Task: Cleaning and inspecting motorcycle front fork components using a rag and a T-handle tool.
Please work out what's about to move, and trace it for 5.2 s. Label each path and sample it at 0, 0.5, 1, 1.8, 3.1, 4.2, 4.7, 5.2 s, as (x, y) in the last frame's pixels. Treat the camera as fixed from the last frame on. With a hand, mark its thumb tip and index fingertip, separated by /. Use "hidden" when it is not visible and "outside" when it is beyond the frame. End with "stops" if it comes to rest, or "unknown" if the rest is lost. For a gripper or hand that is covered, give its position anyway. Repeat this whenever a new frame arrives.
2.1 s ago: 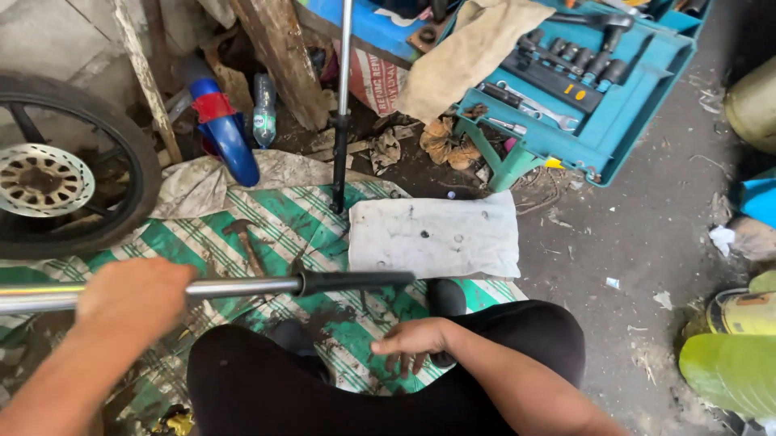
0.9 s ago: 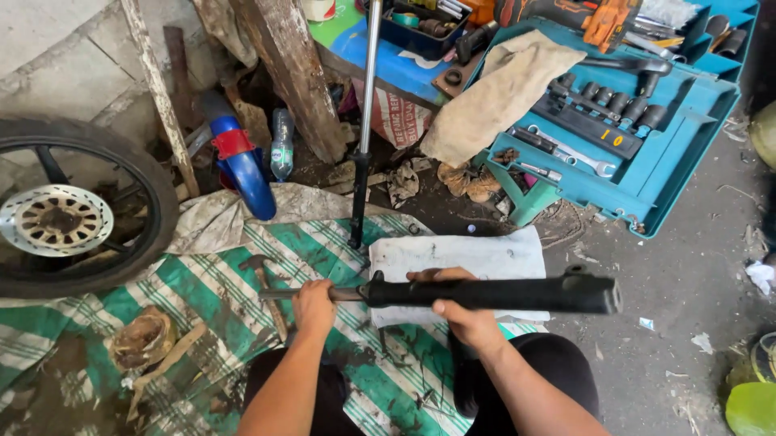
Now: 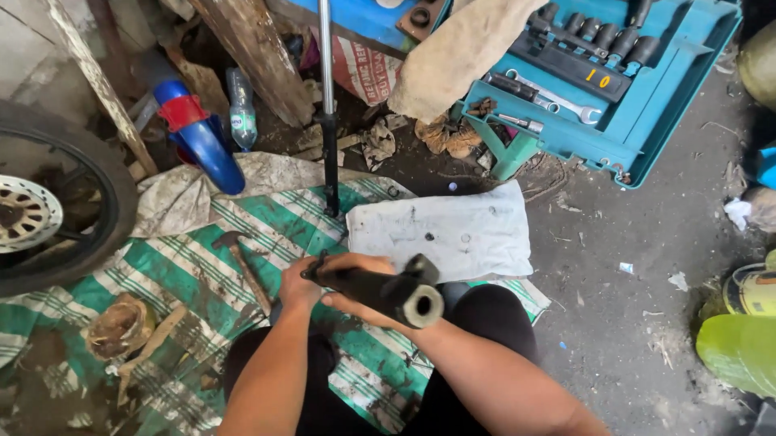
black and chrome fork leg: (358, 285) (356, 257) (305, 268) (223, 299) (190, 309) stops
beige rag: (461, 55) (461, 55) (461, 55) outside (642, 119) (689, 117) (670, 119) (673, 140)
left hand: (316, 269)/(323, 265) (304, 285)/(268, 236) (322, 277)/(295, 249) (239, 317)/(197, 293) (185, 329)/(143, 311) (100, 294)/(80, 267) (161, 333)/(143, 317) (164, 329)/(132, 317)
right hand: (320, 305)/(322, 273) (317, 274)/(324, 244) (385, 208)/(377, 183) outside (695, 96)/(696, 95) (745, 67)/(766, 51) (747, 56)/(745, 76) (741, 89)/(744, 91)

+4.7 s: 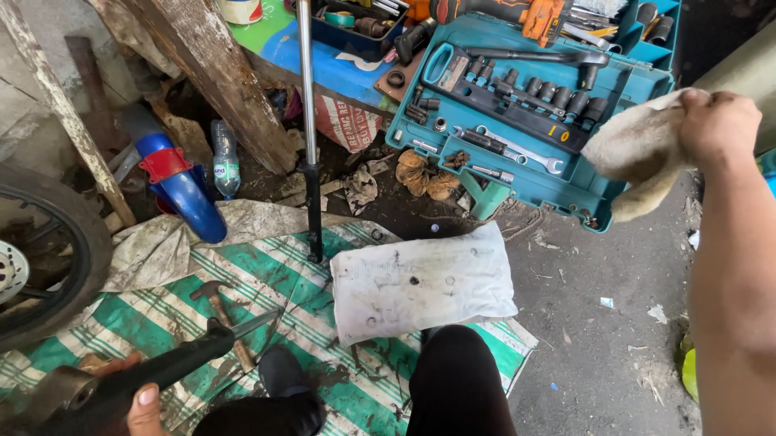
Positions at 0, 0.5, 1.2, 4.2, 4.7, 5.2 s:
black and chrome fork leg: (176, 361) (176, 363) (158, 363) hidden hidden (246, 296)
beige rag: (639, 151) (648, 169) (613, 118) stops
small metal T-handle tool: (354, 358) (354, 358) (354, 358) (423, 385) (427, 391) (401, 353)
left hand: (146, 385)/(128, 368) (149, 380)/(117, 369) (150, 384)/(84, 373) unknown
right hand: (699, 94)/(702, 111) (699, 122)/(703, 124) (678, 85)/(714, 66) (439, 414)/(435, 408) (434, 420)/(436, 417) (409, 373)/(420, 379)

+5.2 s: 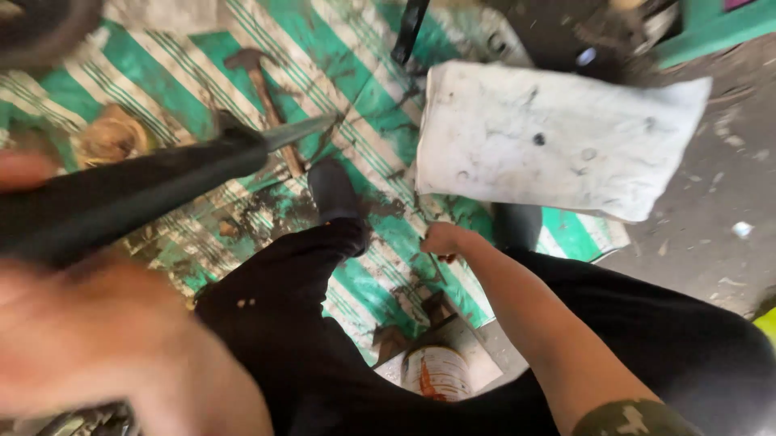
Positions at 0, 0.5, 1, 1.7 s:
black and chrome fork leg: (194, 170) (375, 395) (417, 323) (393, 386)
small metal T-handle tool: (424, 226) (544, 376) outside (415, 408)
left hand: (44, 233)/(49, 172) outside (463, 409)/(507, 407) (396, 297)/(391, 251)
right hand: (426, 248)/(437, 256) (500, 277)/(479, 263) (507, 346)/(452, 303) (462, 336)/(403, 292)

